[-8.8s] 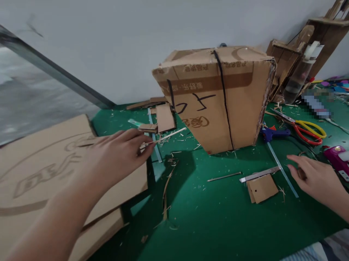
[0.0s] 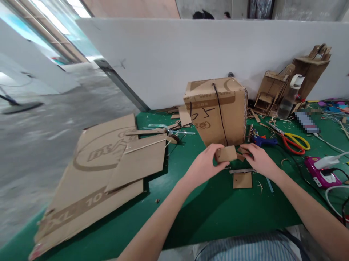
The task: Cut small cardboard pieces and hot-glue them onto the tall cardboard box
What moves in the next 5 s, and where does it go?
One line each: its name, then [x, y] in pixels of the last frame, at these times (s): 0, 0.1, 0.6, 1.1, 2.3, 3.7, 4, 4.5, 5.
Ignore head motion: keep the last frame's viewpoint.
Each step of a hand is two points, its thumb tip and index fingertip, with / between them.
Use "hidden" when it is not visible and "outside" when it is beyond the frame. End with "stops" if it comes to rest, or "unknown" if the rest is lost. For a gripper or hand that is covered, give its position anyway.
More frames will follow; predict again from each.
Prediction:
blue hot glue gun: [258, 141] [258, 141] [257, 142] [259, 142] [262, 139] [268, 140] [268, 140] [267, 147] [258, 153]
tall cardboard box: [218, 112] [218, 112] [218, 112] [210, 113] stops
small cardboard rectangle: [226, 154] [222, 149] [222, 145] [223, 154] [226, 158] stops
short cardboard strip: [240, 157] [237, 157] [236, 162] [236, 162] [236, 162] [236, 162] [237, 161] [219, 149] [226, 150]
short cardboard strip: [243, 150] [240, 153] [240, 158] stops
long narrow cardboard strip: hidden hidden hidden hidden [253, 123] [178, 152] stops
left hand: [227, 163]/[225, 150] [224, 156]/[219, 146] [222, 150]/[221, 144] [218, 153]/[222, 145] [250, 135]/[250, 140] [228, 163]/[232, 160] [232, 160]/[234, 161] [225, 150]/[226, 144] [228, 152]/[228, 151]
right hand: [245, 155]/[239, 148] [243, 158]/[235, 153] [265, 145]/[261, 135] [265, 145]/[266, 134] [266, 142]/[265, 131] [259, 141]/[264, 147] [259, 142]/[262, 147] [257, 151]/[260, 155] [247, 159]/[255, 166]

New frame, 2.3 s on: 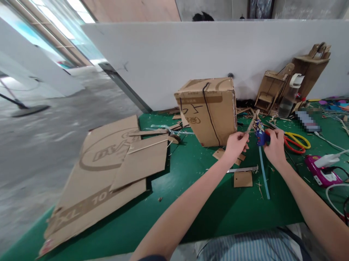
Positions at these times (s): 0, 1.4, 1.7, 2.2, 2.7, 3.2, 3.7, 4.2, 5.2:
blue hot glue gun: [262, 138] [268, 139] [268, 139] [267, 146] [258, 152] [257, 153] [257, 152] stops
short cardboard strip: [238, 162] [238, 162] [237, 160] [219, 148] [226, 149] stops
long narrow cardboard strip: [252, 122] [179, 151] stops
left hand: [249, 134]/[250, 139] [228, 162]/[232, 159] [232, 159]/[234, 160] [225, 149]/[226, 143] [228, 151]/[228, 150] [228, 151]/[229, 150] [227, 151]/[227, 149] stops
right hand: [266, 141]/[265, 130] [259, 140]/[264, 146] [258, 141]/[262, 146] [256, 149]/[260, 154] [247, 157]/[255, 164] [246, 159]/[255, 164] [247, 158]/[254, 164] [248, 157]/[254, 163] [248, 155]/[252, 161]

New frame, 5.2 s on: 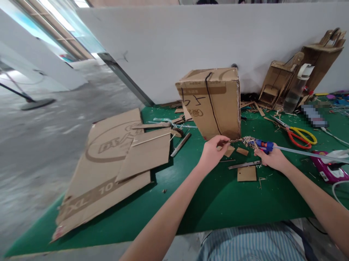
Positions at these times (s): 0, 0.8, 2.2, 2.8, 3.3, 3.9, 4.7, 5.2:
blue hot glue gun: [263, 146] [262, 146] [262, 148] [261, 147] [263, 146] [262, 148] [271, 143] [267, 140]
left hand: [228, 144]/[229, 142] [227, 143]/[228, 141] [229, 145]/[231, 143] [229, 145]/[231, 143] [228, 143]/[229, 141] [230, 145]/[231, 143] [225, 139]/[225, 138] [224, 142]/[222, 143]
right hand: [252, 150]/[256, 156] [251, 151]/[258, 158] [250, 153]/[257, 159] [250, 153]/[254, 158] [253, 150]/[255, 156] [251, 153]/[256, 159] [261, 147]/[265, 149] [273, 143]/[272, 131]

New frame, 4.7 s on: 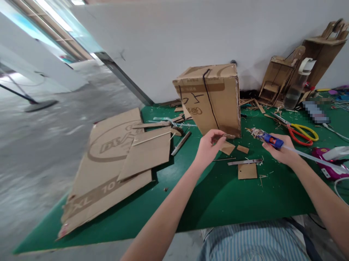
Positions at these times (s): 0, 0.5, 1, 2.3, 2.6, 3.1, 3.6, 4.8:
short cardboard strip: [228, 136] [226, 142] [226, 144] [229, 146] [229, 147] [229, 146] [229, 146] [233, 147]
left hand: [225, 137]/[225, 136] [225, 140]/[222, 141] [227, 142]/[223, 142] [225, 152]/[222, 149] [225, 151]/[222, 149] [225, 152]/[222, 149] [226, 151]/[223, 149] [225, 149]/[230, 147]
right hand: [262, 145]/[265, 147] [274, 140]/[272, 128] [263, 140]/[262, 137] [234, 146]/[234, 151] stops

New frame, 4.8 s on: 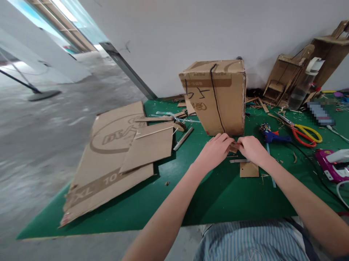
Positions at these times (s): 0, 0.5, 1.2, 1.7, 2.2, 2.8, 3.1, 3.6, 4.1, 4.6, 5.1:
left hand: [227, 146]/[232, 145] [232, 144]/[233, 147] [230, 144]/[233, 146] [230, 144]/[233, 146] [231, 144]/[234, 145] [230, 144]/[234, 146] [230, 143]/[234, 145] [230, 143]/[233, 145] [230, 144]/[233, 145] [229, 145]/[233, 144] [246, 144]/[248, 148]
right hand: [238, 144]/[238, 149] [238, 145]/[239, 149] [238, 145]/[239, 150] [242, 140]/[238, 141] [240, 148]/[238, 147] [239, 147]/[241, 149] [238, 147]/[240, 150] [238, 147]/[240, 150] [248, 140]/[242, 140] [277, 140]/[271, 130] [275, 140]/[272, 132]

